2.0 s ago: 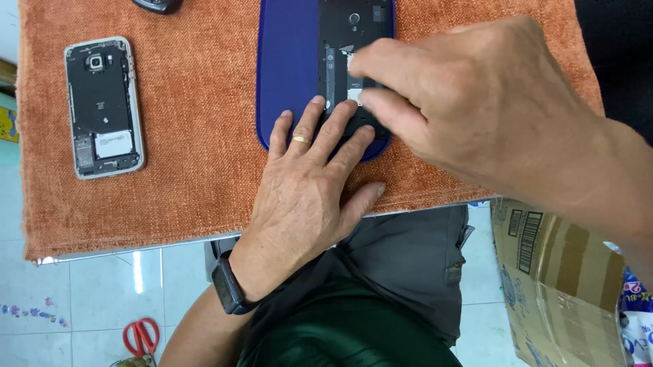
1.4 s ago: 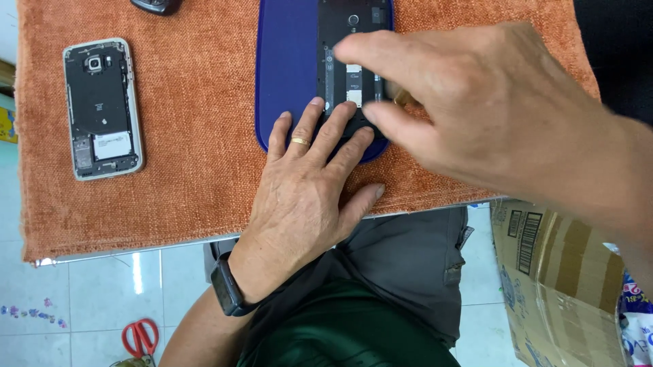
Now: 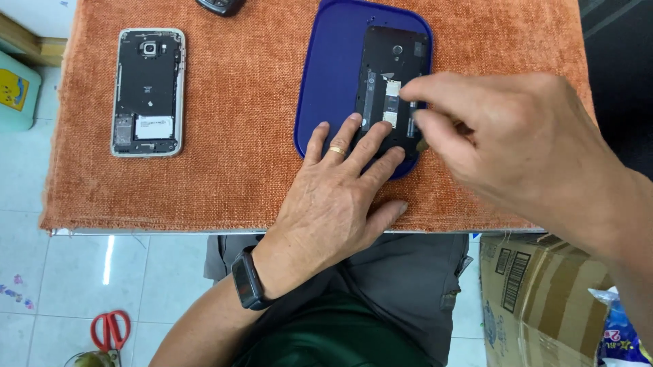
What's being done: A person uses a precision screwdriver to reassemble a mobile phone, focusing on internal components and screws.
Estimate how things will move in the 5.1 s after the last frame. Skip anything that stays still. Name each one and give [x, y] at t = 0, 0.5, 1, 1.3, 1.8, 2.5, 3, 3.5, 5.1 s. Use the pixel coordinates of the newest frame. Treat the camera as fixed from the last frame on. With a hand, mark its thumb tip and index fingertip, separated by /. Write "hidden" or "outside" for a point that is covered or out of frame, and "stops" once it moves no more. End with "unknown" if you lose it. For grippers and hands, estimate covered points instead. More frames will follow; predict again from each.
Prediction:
gold precision screwdriver: [424, 143] [426, 144] [427, 146] [430, 146] [441, 138] [428, 149] [427, 149] [425, 149] [448, 128]
right hand: [426, 106]/[409, 93] [420, 135]/[390, 110] [431, 132]/[393, 100] [436, 132]/[399, 106] [442, 121]/[410, 99] [436, 134]/[389, 111] [412, 119]/[409, 102] [426, 131]/[389, 107] [425, 124]/[406, 93]

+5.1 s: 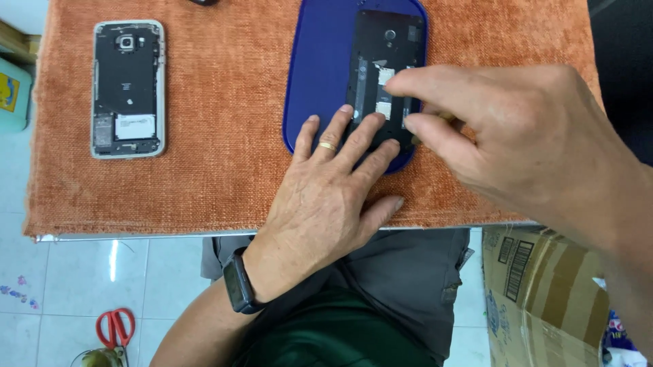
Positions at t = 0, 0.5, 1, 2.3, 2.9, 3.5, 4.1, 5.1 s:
gold precision screwdriver: [441, 118] [511, 78] [567, 46] outside outside [475, 24] [478, 19] [465, 108]
left hand: [400, 200]/[395, 141] [396, 195]/[391, 142] [395, 210]/[392, 158] [398, 209]/[388, 168] [397, 205]/[389, 166] [396, 201]/[387, 163] [394, 193]/[382, 163] [380, 175]/[365, 159]

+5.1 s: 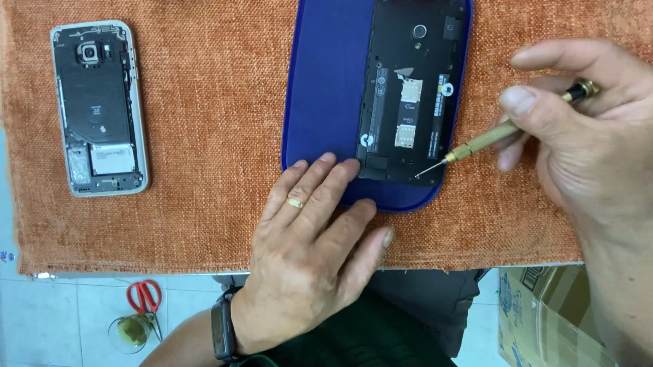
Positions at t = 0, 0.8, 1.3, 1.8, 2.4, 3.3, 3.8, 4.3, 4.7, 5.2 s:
gold precision screwdriver: [505, 129] [494, 137] [500, 161] [526, 151] outside [546, 7] outside outside outside outside
left hand: [391, 229]/[373, 205] [390, 229]/[374, 206] [393, 228]/[374, 205] [393, 227]/[376, 205] [395, 235]/[377, 210] [395, 236]/[376, 208] [395, 236]/[375, 210] [335, 60]/[312, 6] [366, 35]/outside [340, 27]/[324, 1]
right hand: [507, 89]/[515, 56] [492, 101]/[509, 70] [502, 156]/[530, 103] [534, 140]/[583, 97] outside [525, 5]/outside outside outside outside outside

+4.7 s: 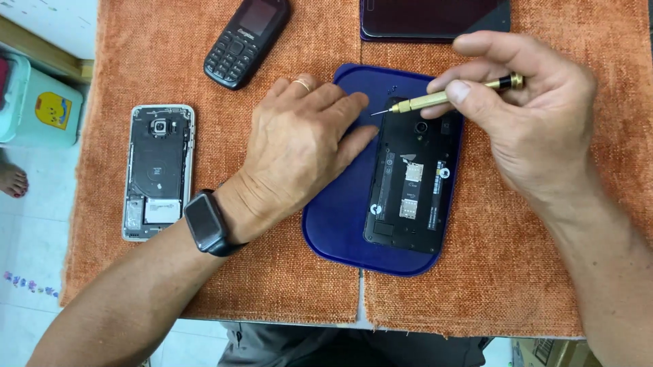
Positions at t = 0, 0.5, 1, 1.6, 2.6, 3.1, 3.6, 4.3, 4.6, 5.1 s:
gold precision screwdriver: [447, 97] [477, 56] [439, 59] [525, 64] [514, 82] [513, 80] [515, 76] [518, 84] [523, 81] [505, 82]
left hand: [380, 127]/[360, 99] [359, 116]/[347, 97] [332, 144]/[329, 159] [350, 148]/[331, 167] [358, 156]/[338, 153] [357, 159]/[339, 154] stops
right hand: [444, 86]/[453, 47] [476, 35]/[477, 0] [434, 37]/outside [546, 20]/outside [520, 39]/[535, 20] [515, 38]/[532, 18] [521, 31]/[540, 10] [508, 52]/outside [521, 42]/outside [510, 45]/[518, 26]

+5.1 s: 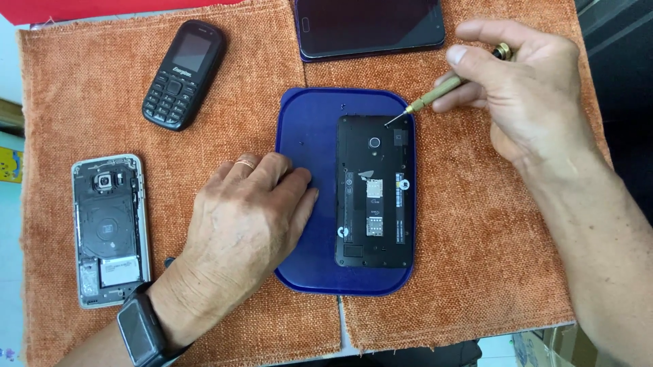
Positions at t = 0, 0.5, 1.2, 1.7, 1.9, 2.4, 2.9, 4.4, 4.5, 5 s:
left hand: [319, 187]/[299, 180] [319, 187]/[300, 181] [318, 187]/[299, 182] [319, 186]/[297, 185] [319, 187]/[298, 184] [318, 189]/[299, 180] [320, 185]/[304, 175] [397, 174]/[364, 116] stops
right hand: [446, 51]/[451, 31] [464, 51]/[457, 16] [466, 65]/[447, 29] [467, 64]/[453, 15] [468, 61]/[454, 16] [459, 58]/[450, 30] [450, 56]/[446, 41] [459, 36]/[457, 14] [456, 39]/[455, 15] [449, 47]/[449, 13]

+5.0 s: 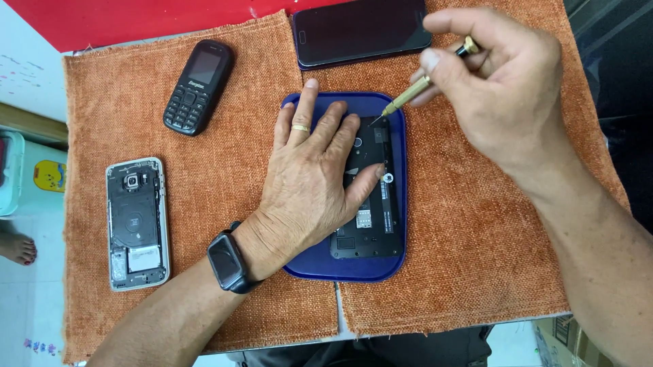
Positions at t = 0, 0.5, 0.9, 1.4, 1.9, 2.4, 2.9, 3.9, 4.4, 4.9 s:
gold precision screwdriver: [421, 85] [395, 84] [372, 84] [377, 90] hidden hidden hidden [374, 83] hidden hidden
left hand: [384, 169]/[356, 117] [394, 195]/[367, 174] [385, 195]/[366, 177] [385, 198]/[368, 175] [386, 199]/[371, 176] [386, 200]/[371, 175] [385, 202]/[368, 179] [409, 237]/[390, 222] [408, 252]/[394, 228] [401, 304]/[397, 259]
right hand: [424, 51]/[421, 21] [333, 76]/[366, 82] [360, 66]/[348, 60] [348, 69]/[353, 61] [356, 79]/[322, 56] [355, 88]/[308, 66] [351, 75]/[310, 52] [377, 65]/[333, 45] [360, 65]/[329, 41] [382, 59]/[346, 50]

